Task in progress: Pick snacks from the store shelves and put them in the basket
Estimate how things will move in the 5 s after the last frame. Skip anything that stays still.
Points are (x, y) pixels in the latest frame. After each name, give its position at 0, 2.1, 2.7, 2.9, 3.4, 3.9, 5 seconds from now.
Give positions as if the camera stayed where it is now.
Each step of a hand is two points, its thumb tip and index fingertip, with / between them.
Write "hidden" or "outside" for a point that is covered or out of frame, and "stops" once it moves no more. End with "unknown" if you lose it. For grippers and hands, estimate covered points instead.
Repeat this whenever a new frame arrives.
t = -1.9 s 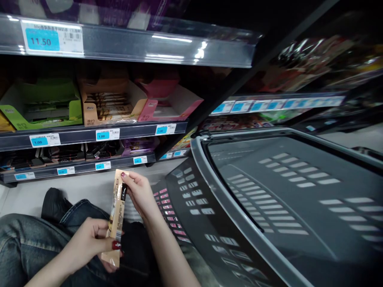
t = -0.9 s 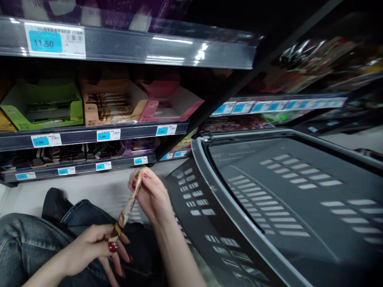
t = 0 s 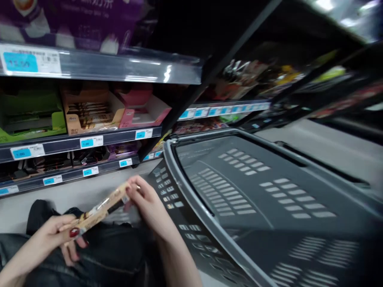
beige milk tea stick packet: hidden hidden hidden (98, 167) (82, 214) (90, 215) (97, 223)
left hand: (79, 229)/(83, 236) (100, 245)/(108, 234) (78, 223)/(89, 217) (84, 216)/(102, 216) (87, 230)/(89, 238) (94, 225)/(99, 221) (104, 235)/(107, 237)
right hand: (125, 189)/(128, 191) (119, 148)/(115, 148) (92, 113)/(88, 108) (98, 162)/(87, 150) (87, 193)/(87, 176) (87, 187)/(86, 189) (91, 188)/(85, 200)

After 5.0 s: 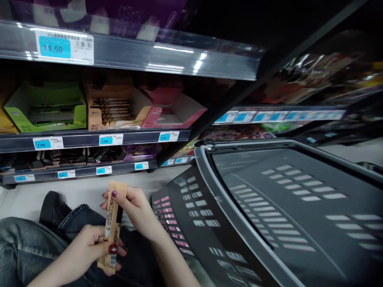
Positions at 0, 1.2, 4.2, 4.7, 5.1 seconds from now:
left hand: (119, 242)/(122, 244) (112, 247)/(116, 241) (80, 209)/(90, 208) (50, 206)/(59, 200) (116, 233)/(122, 235)
right hand: (111, 188)/(102, 200) (131, 184)/(129, 175) (276, 140)/(306, 171) (105, 107)/(105, 106) (128, 119)/(121, 121)

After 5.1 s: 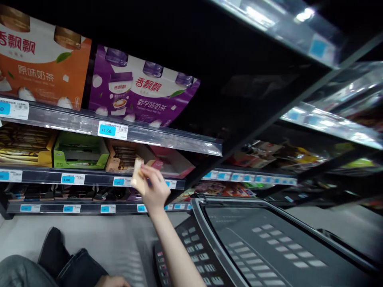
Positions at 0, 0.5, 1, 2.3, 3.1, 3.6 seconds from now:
beige milk tea stick packet: (139, 176) (118, 249) (132, 255) (119, 237) (123, 235) (133, 257)
left hand: (131, 285)/outside (119, 274)/(120, 279) outside (86, 232)/(91, 227) (96, 234)/(94, 230) (89, 267)/(98, 268)
right hand: (145, 172)/(138, 170) (132, 234)/(138, 220) (136, 233)/(130, 224) (149, 229)/(144, 232) (155, 229)/(151, 222) (167, 243)/(171, 252)

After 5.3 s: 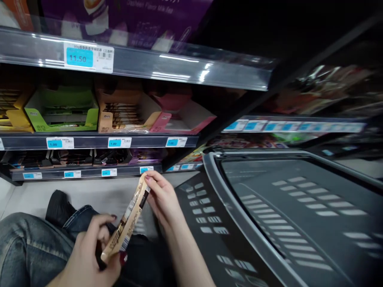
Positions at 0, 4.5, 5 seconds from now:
beige milk tea stick packet: hidden (127, 161) (114, 223)
beige milk tea stick packet: hidden (114, 140) (90, 219)
left hand: (116, 252)/(119, 226) (114, 217)/(123, 224) (101, 214)/(109, 209)
right hand: (144, 176)/(144, 175) (125, 134)/(115, 131) (107, 211)/(97, 210)

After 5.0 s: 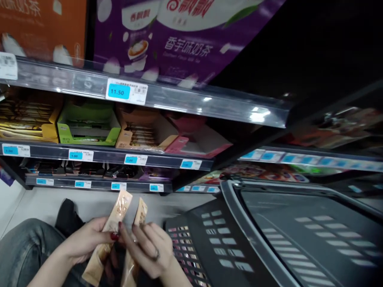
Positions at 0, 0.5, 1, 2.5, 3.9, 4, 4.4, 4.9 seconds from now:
beige milk tea stick packet: (134, 246) (166, 226) (134, 236) (141, 206) (132, 213) (134, 218) (137, 220) (132, 211)
beige milk tea stick packet: (108, 237) (109, 229) (112, 231) (97, 210) (82, 208) (83, 211) (84, 211) (90, 212)
left hand: (121, 233)/(127, 229) (114, 213)/(117, 211) (111, 213)/(113, 210) (102, 202)/(106, 198) (100, 210)/(97, 203) (102, 215)/(98, 210) (103, 218)/(99, 214) (105, 209)/(104, 209)
right hand: (125, 230)/(116, 228) (145, 215)/(146, 198) (167, 219)/(137, 215) (137, 215)/(129, 216) (161, 224)/(160, 216) (163, 228)/(165, 225) (165, 228)/(166, 228) (160, 205)/(157, 208)

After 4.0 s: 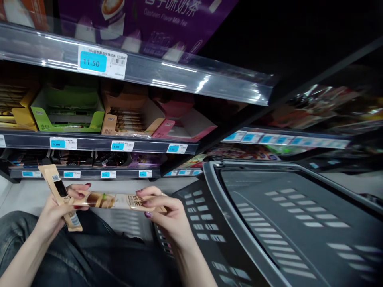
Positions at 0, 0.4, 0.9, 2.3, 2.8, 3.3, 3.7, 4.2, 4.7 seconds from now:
beige milk tea stick packet: (62, 199) (63, 199) (70, 200) (98, 225) (94, 224) (97, 234) (117, 208) (110, 203) (125, 224)
left hand: (82, 201)/(78, 197) (83, 204)/(81, 201) (86, 196)/(87, 196) (110, 212)/(112, 209) (107, 208)/(109, 206) (107, 240)/(111, 231) (97, 210)/(99, 202) (90, 198)/(90, 194) (89, 226)/(89, 229)
right hand: (143, 209)/(144, 206) (145, 208)/(146, 208) (142, 188)/(140, 191) unknown

